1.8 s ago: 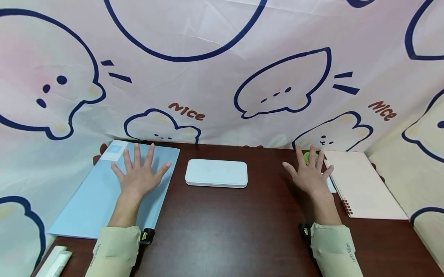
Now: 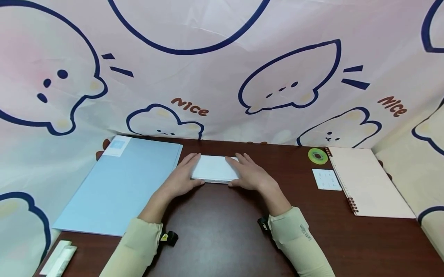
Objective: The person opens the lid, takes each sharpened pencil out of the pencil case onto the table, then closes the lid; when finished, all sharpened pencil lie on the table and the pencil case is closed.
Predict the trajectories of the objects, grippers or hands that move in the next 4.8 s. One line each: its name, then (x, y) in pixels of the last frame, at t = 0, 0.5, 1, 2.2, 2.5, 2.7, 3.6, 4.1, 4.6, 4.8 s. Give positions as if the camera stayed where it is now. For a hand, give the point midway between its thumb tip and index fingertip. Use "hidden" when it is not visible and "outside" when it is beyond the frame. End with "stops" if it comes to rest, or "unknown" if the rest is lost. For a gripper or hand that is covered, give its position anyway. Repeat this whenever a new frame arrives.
white pencil case: (216, 168) (215, 168) (215, 168) (219, 170) (220, 167) (220, 164) stops
right hand: (223, 170) (223, 170) (223, 171) (223, 162) (226, 151) (228, 144) (232, 135) (238, 136) (253, 151) (252, 156)

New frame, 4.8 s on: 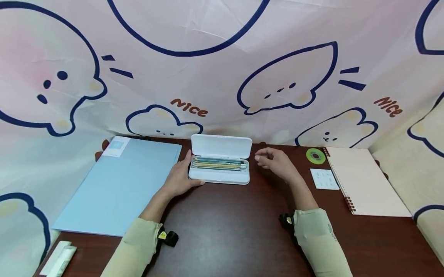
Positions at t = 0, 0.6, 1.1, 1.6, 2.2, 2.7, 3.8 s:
yellow pencil: hidden (219, 164) (220, 163) (219, 163) (219, 166) (224, 164) (273, 162)
right hand: (251, 156) (240, 163) (236, 165) (234, 166) (233, 167) (244, 164) (289, 164)

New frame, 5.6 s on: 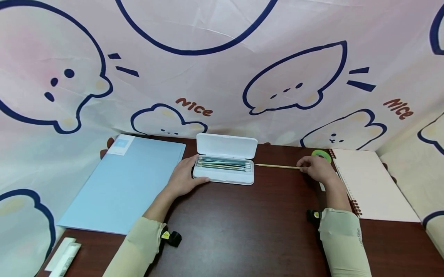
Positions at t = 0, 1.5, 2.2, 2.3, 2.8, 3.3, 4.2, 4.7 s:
teal pencil: hidden (224, 162) (224, 163) (224, 164) (223, 164) (223, 165) (238, 161) (267, 162)
right hand: (295, 168) (247, 163) (240, 168) (240, 169) (239, 171) (239, 170) (257, 163) (283, 164)

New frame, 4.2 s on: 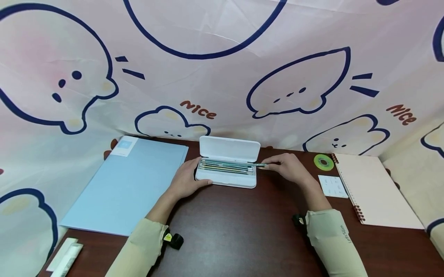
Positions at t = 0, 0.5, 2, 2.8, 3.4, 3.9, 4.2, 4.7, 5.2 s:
teal pencil: (241, 164) (271, 166) (284, 172) (284, 173) (289, 173) stops
right hand: (259, 166) (285, 167) (299, 175) (302, 175) (296, 168) (273, 164) (259, 164) (244, 167) (241, 171)

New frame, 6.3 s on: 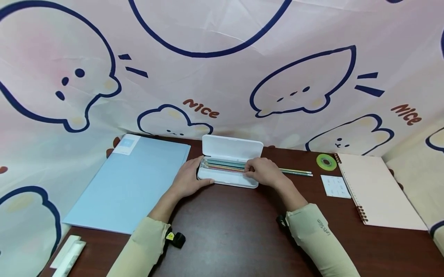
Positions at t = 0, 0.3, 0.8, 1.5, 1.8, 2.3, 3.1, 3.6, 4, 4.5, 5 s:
pink pencil: (227, 167) (228, 166) (242, 165) (275, 165) (282, 166) (292, 171) (292, 173) (294, 173) (302, 177) stops
right hand: (241, 175) (242, 172) (258, 169) (285, 170) (294, 172) (302, 176) (300, 178) (302, 177) (302, 175) (296, 172) (278, 167)

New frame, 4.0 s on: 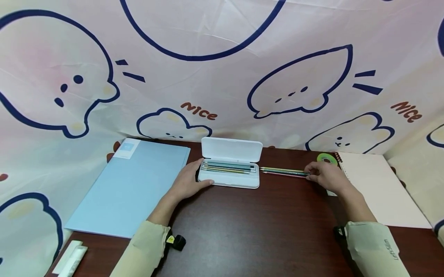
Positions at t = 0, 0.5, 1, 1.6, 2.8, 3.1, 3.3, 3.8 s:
right hand: (302, 175) (296, 172) (278, 168) (256, 169) (242, 167) (235, 168) (233, 170) (231, 173)

